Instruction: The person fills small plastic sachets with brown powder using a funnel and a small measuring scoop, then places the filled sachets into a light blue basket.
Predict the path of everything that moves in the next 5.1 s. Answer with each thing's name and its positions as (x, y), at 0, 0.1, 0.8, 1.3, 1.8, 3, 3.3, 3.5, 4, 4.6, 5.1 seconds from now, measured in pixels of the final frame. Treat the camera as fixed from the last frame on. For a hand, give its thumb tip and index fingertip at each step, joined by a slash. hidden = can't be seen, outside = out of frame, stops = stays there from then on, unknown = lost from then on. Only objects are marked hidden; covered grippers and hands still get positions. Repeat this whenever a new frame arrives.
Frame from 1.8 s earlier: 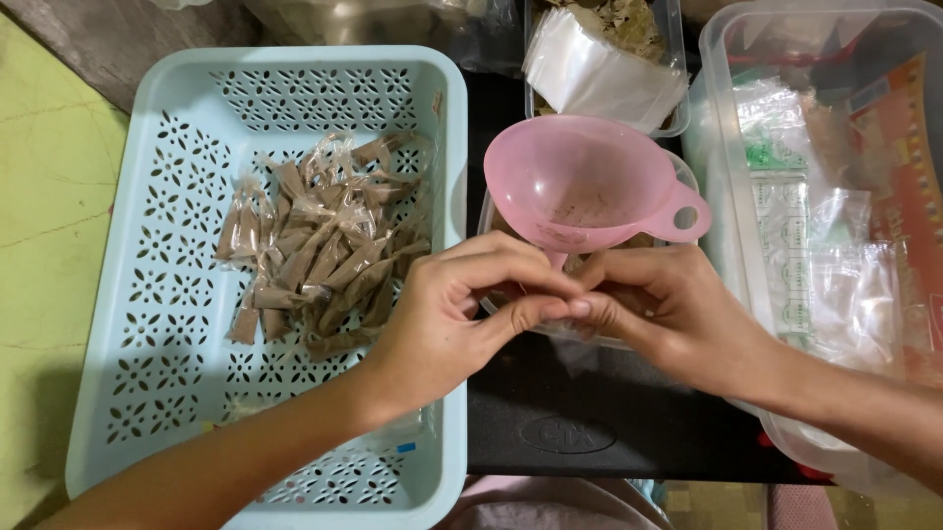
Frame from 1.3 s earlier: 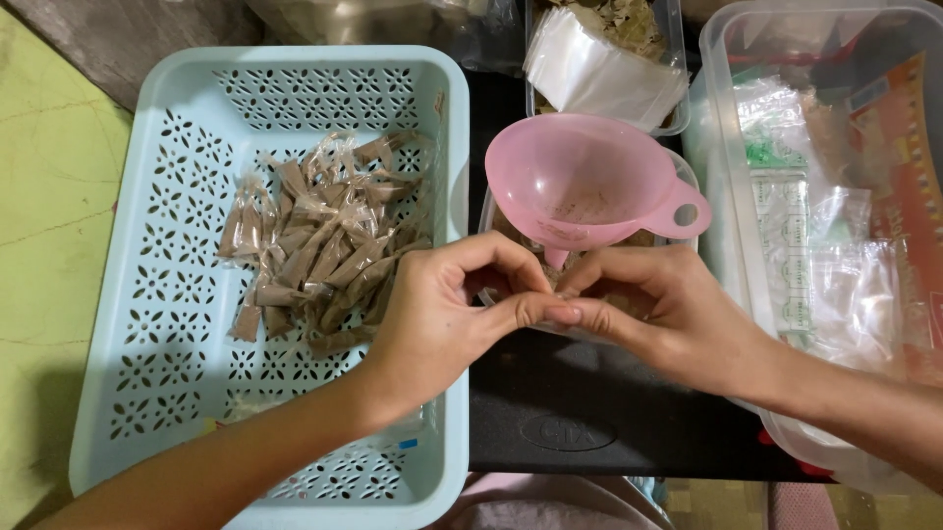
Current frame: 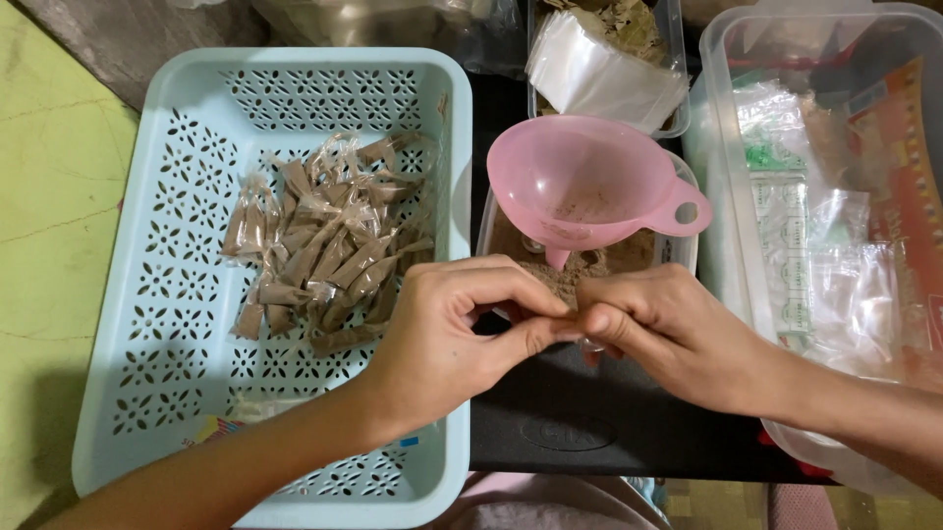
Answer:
small clear plastic sachet: (586, 339) (588, 344) (581, 359) (562, 313) (573, 309) (565, 300) (560, 318) (559, 323) (557, 316) (572, 307) (574, 304)
left hand: (579, 331)/(571, 318) (583, 339)/(568, 326) (559, 293)/(572, 278) (562, 331)/(542, 331) (561, 312)/(566, 288) (564, 313)/(572, 296) (560, 325)/(574, 307) (570, 330)/(577, 303) (567, 318)/(570, 301) (567, 311)/(561, 299) (572, 313)/(558, 303)
right hand: (586, 321)/(600, 355) (588, 322)/(600, 360) (567, 304)/(553, 331) (570, 328)/(569, 303) (618, 274)/(577, 289) (601, 266)/(568, 274) (569, 302)/(586, 319) (572, 331)/(610, 343) (573, 297)/(572, 303) (606, 279)/(584, 246) (638, 290)/(584, 261)

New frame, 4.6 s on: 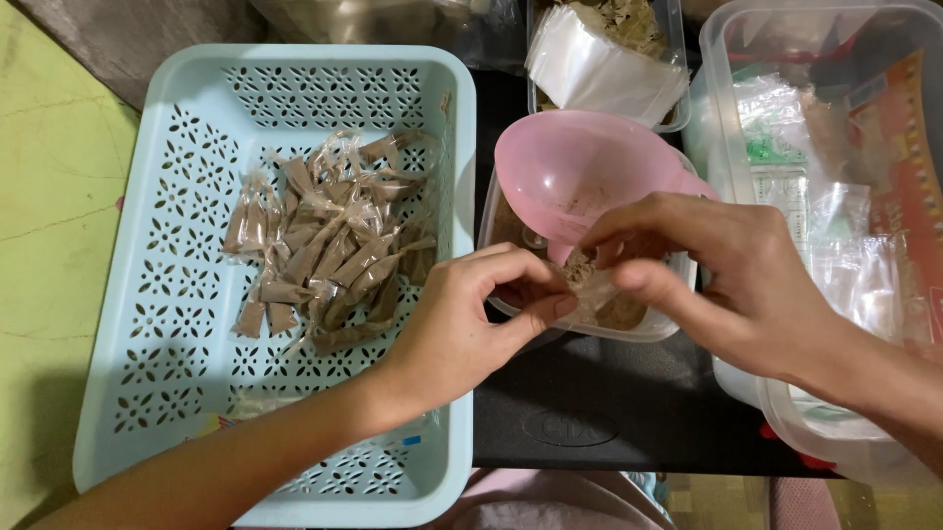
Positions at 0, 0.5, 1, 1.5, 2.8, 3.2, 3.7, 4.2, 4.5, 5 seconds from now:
pink plastic funnel: (588, 175) (588, 175) (588, 175) (588, 175) (615, 164) (656, 153) (710, 141) (712, 138) (706, 146) (688, 146)
small clear plastic sachet: (578, 303) (580, 300) (577, 306) (559, 325) (557, 309) (558, 298) (550, 287) (536, 308) (535, 309) (522, 329)
left hand: (573, 307)/(566, 296) (577, 309)/(563, 299) (573, 323)/(580, 299) (579, 325)/(576, 306) (568, 316)/(569, 300) (557, 302)/(564, 286) (558, 302)/(557, 275) (552, 286)/(560, 275) (552, 291)/(564, 275) (556, 297)/(562, 282)
right hand: (613, 275)/(589, 242) (645, 285)/(589, 258) (583, 330)/(579, 262) (592, 341)/(584, 305) (657, 215)/(686, 209) (711, 213)/(720, 181) (787, 198)/(809, 157) (828, 160)/(812, 166) (806, 163)/(758, 158) (788, 186)/(746, 150)

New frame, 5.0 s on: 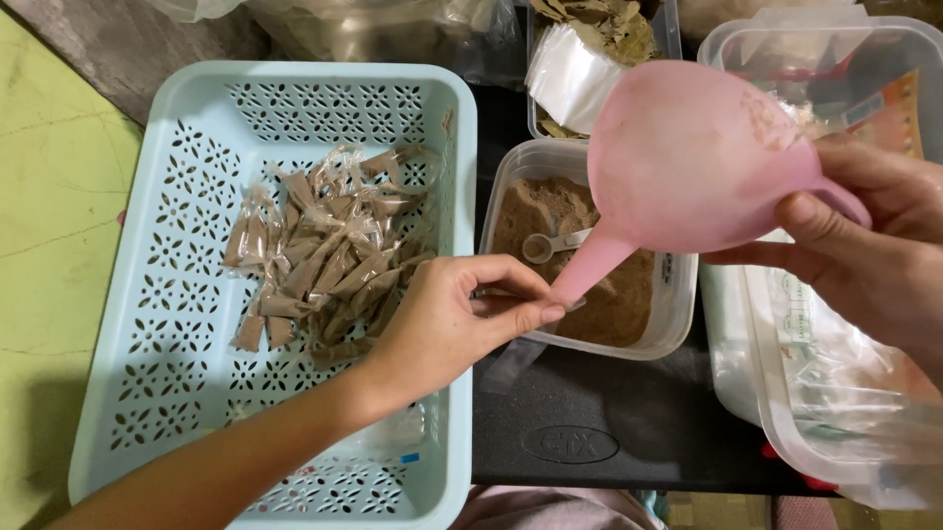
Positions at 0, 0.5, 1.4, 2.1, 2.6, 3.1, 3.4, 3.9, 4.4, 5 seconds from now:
pink plastic funnel: (693, 165) (660, 172) (764, 139) (759, 132) (758, 139) (757, 145) (740, 149) (712, 140) (716, 143) (727, 142)
small clear plastic sachet: (526, 347) (545, 318) (531, 326) (533, 321) (520, 344) (533, 332) (530, 326) (517, 341) stops
right hand: (793, 206)/(750, 169) (736, 218)/(726, 218) (848, 214)/(838, 156) (891, 176)/(831, 93) unknown

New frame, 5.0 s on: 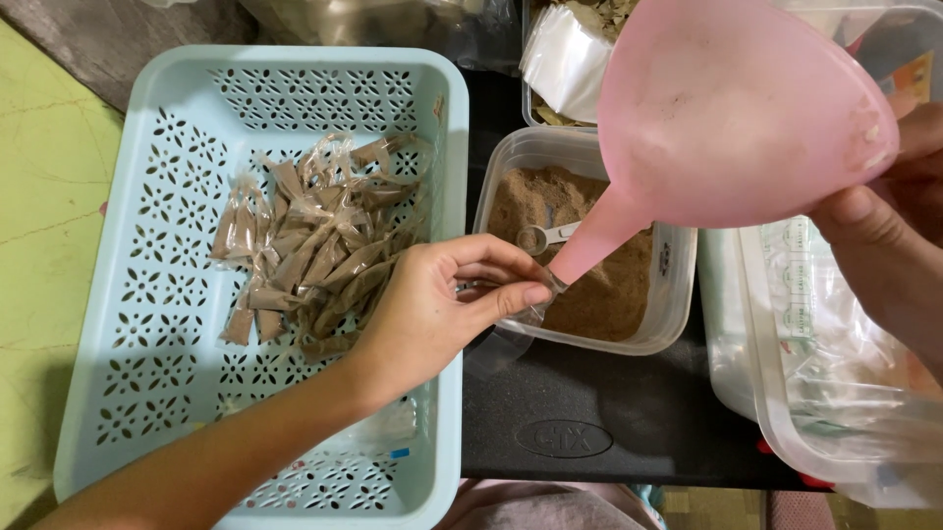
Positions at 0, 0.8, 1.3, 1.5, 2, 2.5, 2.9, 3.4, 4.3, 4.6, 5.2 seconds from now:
pink plastic funnel: (731, 125) (708, 147) (687, 169) (712, 132) (697, 136) (549, 107) (460, 208) (459, 282) (456, 272) stops
small clear plastic sachet: (516, 327) (515, 330) (505, 325) (505, 309) (497, 298) (260, 231) (362, 293) hidden hidden hidden hidden
small white measuring scoop: (553, 236) (553, 236) (553, 236) (553, 236) (553, 236) (553, 236) (572, 231) (590, 226) hidden hidden (585, 176)
left hand: (545, 298)/(548, 281) (546, 292)/(550, 268) (550, 290)/(551, 270) (543, 281)/(550, 245) (545, 281)/(552, 255) (338, 231)/(339, 207) (399, 303)/(402, 290) (407, 309)/(403, 287) (398, 316)/(392, 292) (391, 314)/(389, 295) (394, 308)/(399, 295)
right hand: (845, 204)/(839, 157) (821, 238)/(824, 221) (804, 252)/(833, 247) (816, 225)/(833, 193) (796, 223)/(817, 208) (620, 251)/(600, 192) (537, 315)/(515, 294) (604, 205)/(587, 202) (576, 207)/(552, 199) (586, 239)/(572, 239) (630, 176)/(599, 165)

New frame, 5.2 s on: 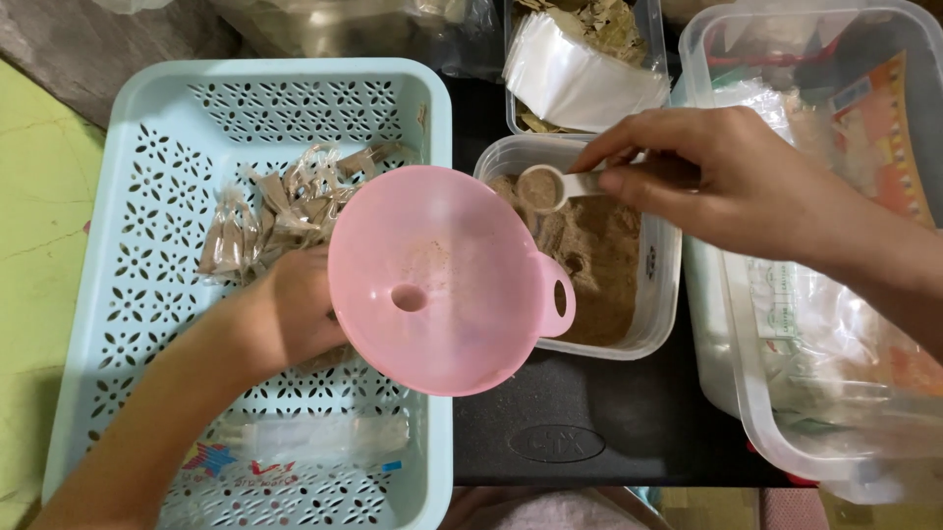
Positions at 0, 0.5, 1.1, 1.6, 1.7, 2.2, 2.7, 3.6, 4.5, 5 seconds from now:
small white measuring scoop: (561, 185) (423, 264) (566, 189) (567, 252) (568, 242) (565, 186) (421, 265) (569, 238) (573, 180) (420, 262)
left hand: (379, 319)/(384, 305) (383, 305)/(388, 308) (348, 312)/(354, 308) (370, 346)/(376, 336) (374, 347)/(379, 336) (384, 347)/(391, 330) (393, 343)/(399, 322) (393, 346)/(402, 316) (395, 347)/(407, 306) (401, 343)/(413, 298)
right hand: (604, 186)/(575, 174) (465, 245)/(440, 239) (632, 194)/(569, 173) (583, 260)/(554, 251) (592, 248)/(561, 233) (607, 199)/(578, 181) (474, 230)/(454, 233) (600, 233)/(577, 212) (616, 180)/(593, 174) (473, 238)/(458, 240)

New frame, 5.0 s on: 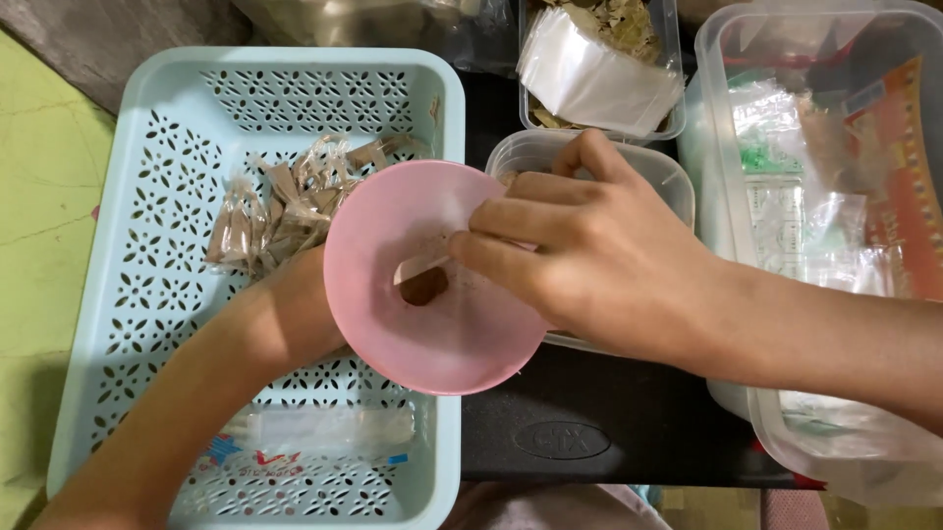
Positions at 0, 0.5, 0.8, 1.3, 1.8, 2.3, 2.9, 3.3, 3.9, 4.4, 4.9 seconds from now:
pink plastic funnel: (435, 278) (433, 281) (430, 279) (435, 273) (424, 280) (533, 115) (476, 93) (482, 88) (561, 104) (570, 102) (560, 128)
small clear plastic sachet: hidden hidden hidden hidden hidden (517, 338) (565, 276) (551, 267) (534, 291) (550, 302) (548, 267)
small white measuring scoop: (426, 264) (439, 269) (431, 270) (510, 182) (577, 280) (589, 298) stops
left hand: (401, 343)/(414, 297) (405, 340)/(420, 289) (426, 312)/(451, 220) (432, 336)/(463, 218) (390, 347)/(408, 317) (536, 320)/(541, 288) (567, 246)/(574, 231) (547, 233)/(548, 219) (551, 256)/(548, 230) (566, 272)/(573, 247) (557, 252)/(558, 203)
right hand: (480, 240)/(464, 242) (504, 245)/(485, 261) (500, 239)/(482, 261) (613, 165)/(558, 167) (566, 306)/(536, 252) (635, 200)/(603, 100) (570, 271)/(573, 266) (586, 272)/(559, 217) (622, 274)/(555, 263) (566, 300)/(540, 259) (566, 285)/(545, 202)

